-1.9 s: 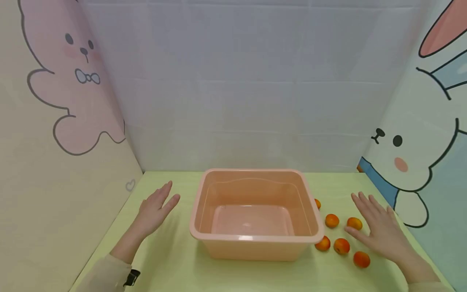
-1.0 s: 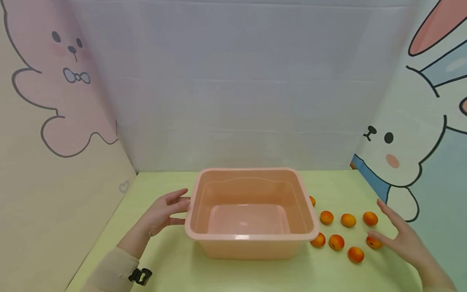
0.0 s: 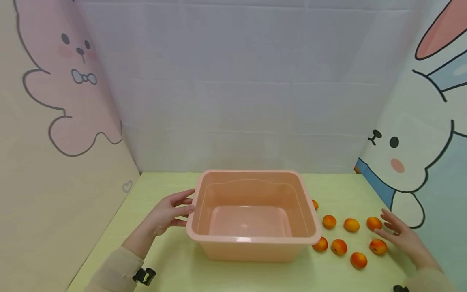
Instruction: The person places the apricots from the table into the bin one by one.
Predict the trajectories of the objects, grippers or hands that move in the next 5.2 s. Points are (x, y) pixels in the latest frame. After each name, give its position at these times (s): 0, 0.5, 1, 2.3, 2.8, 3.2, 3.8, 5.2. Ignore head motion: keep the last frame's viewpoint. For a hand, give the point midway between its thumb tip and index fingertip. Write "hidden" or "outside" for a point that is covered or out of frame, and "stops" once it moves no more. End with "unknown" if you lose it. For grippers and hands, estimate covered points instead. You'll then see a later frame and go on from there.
orange apricot: (374, 224) (374, 224) (373, 225) (345, 171) (285, 149) (239, 169) (225, 197) (235, 225)
right hand: (378, 217) (375, 219) (375, 222) (346, 171) (287, 151) (240, 169) (225, 197) (234, 185)

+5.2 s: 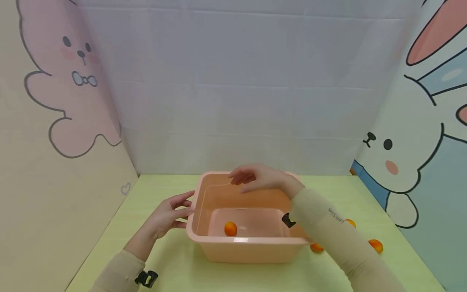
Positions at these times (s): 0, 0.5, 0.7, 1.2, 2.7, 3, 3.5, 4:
red-orange apricot: (375, 247) (375, 247) (375, 247) (375, 247) (375, 247) (374, 246) (377, 238) (362, 215)
right hand: (233, 186) (288, 176) (306, 184) (345, 206) (372, 242) (371, 244) (375, 235) (360, 214)

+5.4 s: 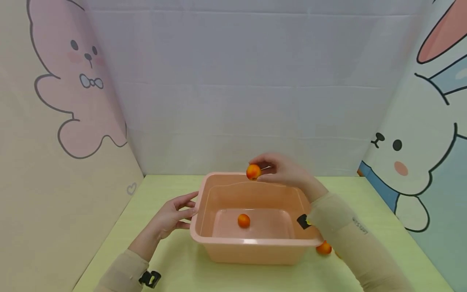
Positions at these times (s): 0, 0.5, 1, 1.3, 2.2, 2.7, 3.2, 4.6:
red-orange apricot: (253, 172) (237, 187) (235, 195) (231, 200) (234, 226) stops
right hand: (252, 173) (235, 188) (233, 196) (229, 201) (233, 179) (255, 160) (298, 170) (359, 238)

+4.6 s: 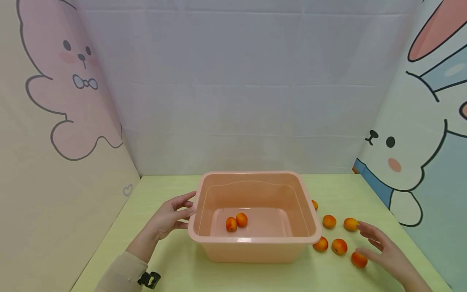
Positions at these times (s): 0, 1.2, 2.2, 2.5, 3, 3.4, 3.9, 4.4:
red-orange apricot: (359, 259) (359, 258) (342, 195) (328, 177) (293, 157) (263, 158) (234, 177) (225, 195)
right hand: (354, 234) (351, 254) (338, 194) (325, 178) (290, 158) (259, 161) (231, 180) (222, 198)

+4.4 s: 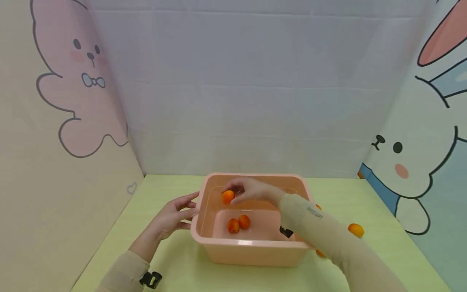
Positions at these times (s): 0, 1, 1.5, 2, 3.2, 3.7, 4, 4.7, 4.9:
red-orange apricot: (228, 196) hidden hidden (224, 238) hidden hidden hidden hidden hidden
right hand: (225, 199) (225, 210) (231, 188) (270, 169) (355, 207) (358, 215) (356, 219) (352, 227) (352, 228)

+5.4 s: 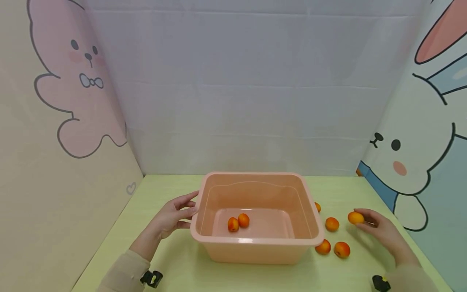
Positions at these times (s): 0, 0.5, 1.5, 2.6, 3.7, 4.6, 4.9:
yellow-orange apricot: (356, 218) (348, 188) (279, 151) (222, 195) (217, 230) stops
right hand: (353, 217) (347, 187) (277, 152) (220, 196) (224, 192) (288, 159) (311, 173)

